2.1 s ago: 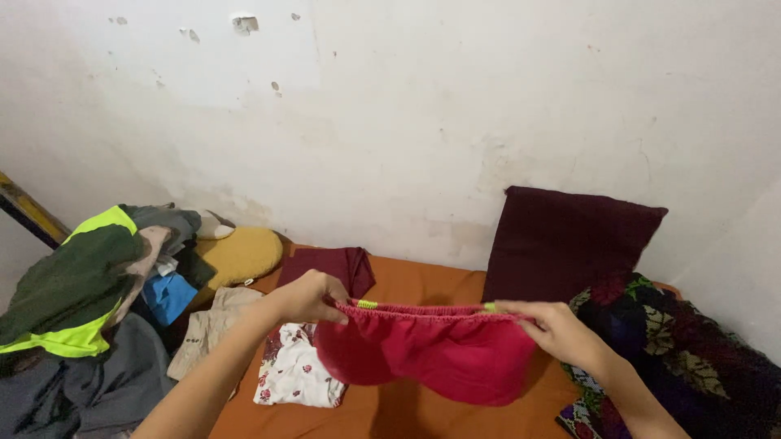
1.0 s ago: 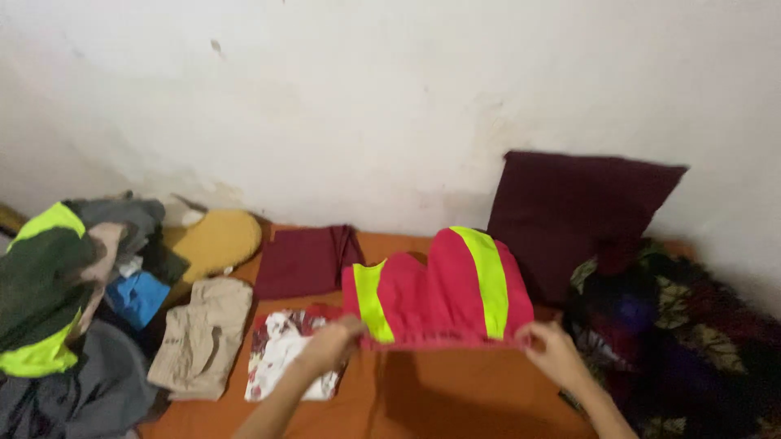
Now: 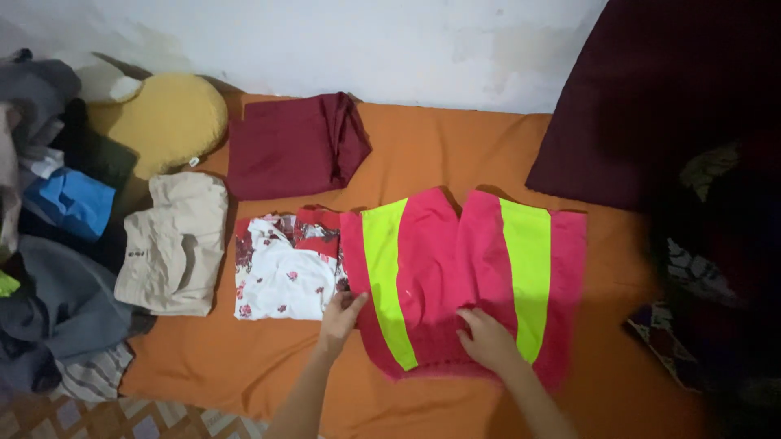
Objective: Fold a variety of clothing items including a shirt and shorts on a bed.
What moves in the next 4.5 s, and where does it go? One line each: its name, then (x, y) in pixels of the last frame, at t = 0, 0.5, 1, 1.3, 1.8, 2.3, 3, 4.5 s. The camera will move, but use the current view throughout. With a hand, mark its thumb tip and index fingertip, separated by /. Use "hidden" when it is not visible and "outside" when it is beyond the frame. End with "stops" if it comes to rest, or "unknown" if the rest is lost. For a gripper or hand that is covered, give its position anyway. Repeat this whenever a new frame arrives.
pink shorts with neon stripes: (458, 287) (476, 289) (506, 275) (516, 278) (516, 281) (521, 285) (507, 267) (314, 239)
left hand: (363, 294)/(356, 295) (424, 288)/(406, 239) (564, 316)/(554, 274) (495, 304)/(501, 282) (448, 331)/(478, 309) (464, 328)/(479, 318) (486, 260)/(468, 243) (289, 268)/(312, 250)
right hand: (458, 330)/(456, 312) (489, 315)/(484, 304) (569, 328)/(556, 330) (557, 328)/(558, 324) (574, 372)/(547, 328) (582, 367)/(551, 345) (548, 262)/(571, 245) (379, 254)/(365, 263)

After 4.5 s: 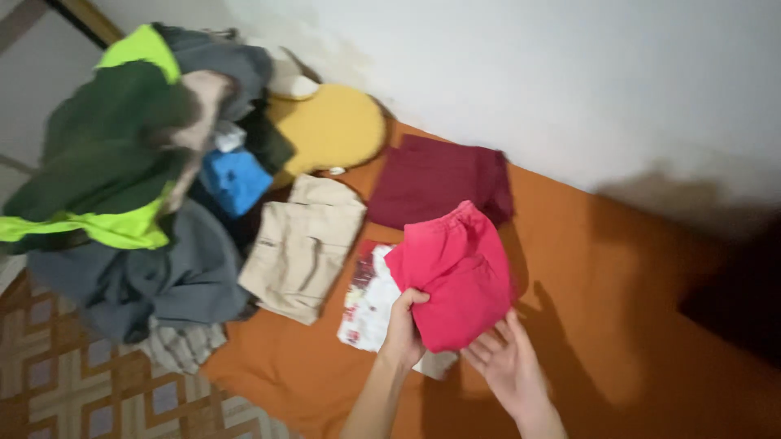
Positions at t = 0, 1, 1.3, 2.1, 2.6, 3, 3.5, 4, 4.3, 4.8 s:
pink shorts with neon stripes: (454, 276) (301, 216) (304, 217) (323, 231) stops
green shorts with neon stripes: (98, 149) (98, 149) (98, 149) (116, 132) (92, 155) outside outside outside outside outside
left hand: (424, 295)/(443, 284) (280, 275)/(270, 249) (275, 273)/(270, 249) (194, 242)/(193, 232) (136, 251)/(141, 243) (39, 278)/outside outside outside outside (330, 90)/(368, 104)
right hand: (517, 317)/(485, 315) (284, 262)/(277, 233) (290, 263)/(288, 237) (205, 189)/(220, 161) (174, 160)/(175, 148) outside outside (59, 200)/(42, 181) (264, 192)/(250, 183) (516, 425)/(490, 244)

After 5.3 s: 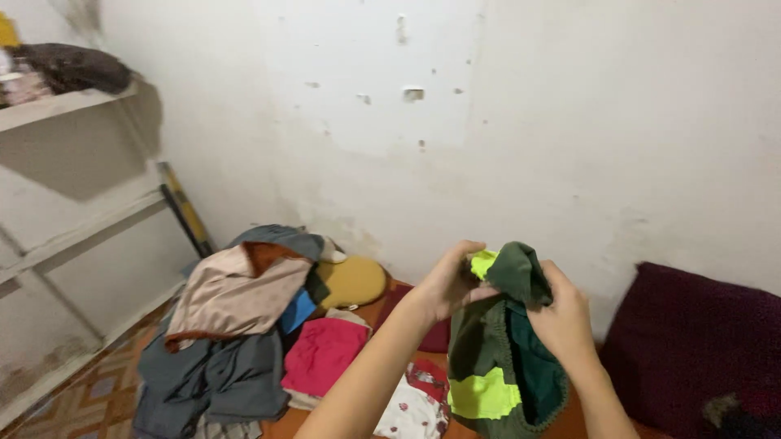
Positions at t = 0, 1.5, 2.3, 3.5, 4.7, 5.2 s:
green shorts with neon stripes: (504, 348) (572, 396) (596, 412) (534, 389) (508, 385) (565, 347)
left hand: (481, 244)/(497, 258) (548, 364)/(533, 307) (534, 309)/(535, 293) (527, 304)/(549, 318) (492, 313)/(496, 328) (523, 376)/(500, 407)
right hand: (522, 291)/(527, 267) (602, 323)/(581, 322) (633, 375)/(625, 351) (608, 354)/(600, 346) (573, 315)/(542, 311) (575, 315)/(579, 272)

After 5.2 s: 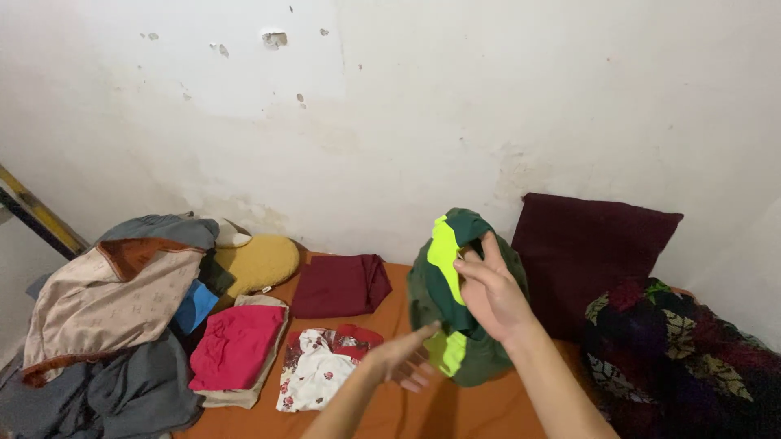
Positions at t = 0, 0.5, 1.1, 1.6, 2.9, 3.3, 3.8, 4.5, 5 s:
green shorts with neon stripes: (458, 293) (475, 309) (447, 330) (414, 320) (450, 322) (498, 334) (479, 327) (446, 314) (447, 312)
left hand: (435, 323)/(422, 355) (395, 300)/(409, 301) (364, 274)/(378, 286) (398, 242)/(429, 256) (399, 265)/(412, 282) (461, 319)/(442, 320) (440, 302)/(425, 289) (378, 250)/(390, 271) (379, 242)/(404, 250)
right hand: (459, 262)/(462, 219) (539, 271)/(564, 257) (580, 309)/(574, 314) (473, 316)/(469, 312) (456, 271)/(435, 275) (486, 269)/(485, 269) (490, 289)/(486, 284) (547, 279)/(530, 276) (535, 286)/(511, 275)

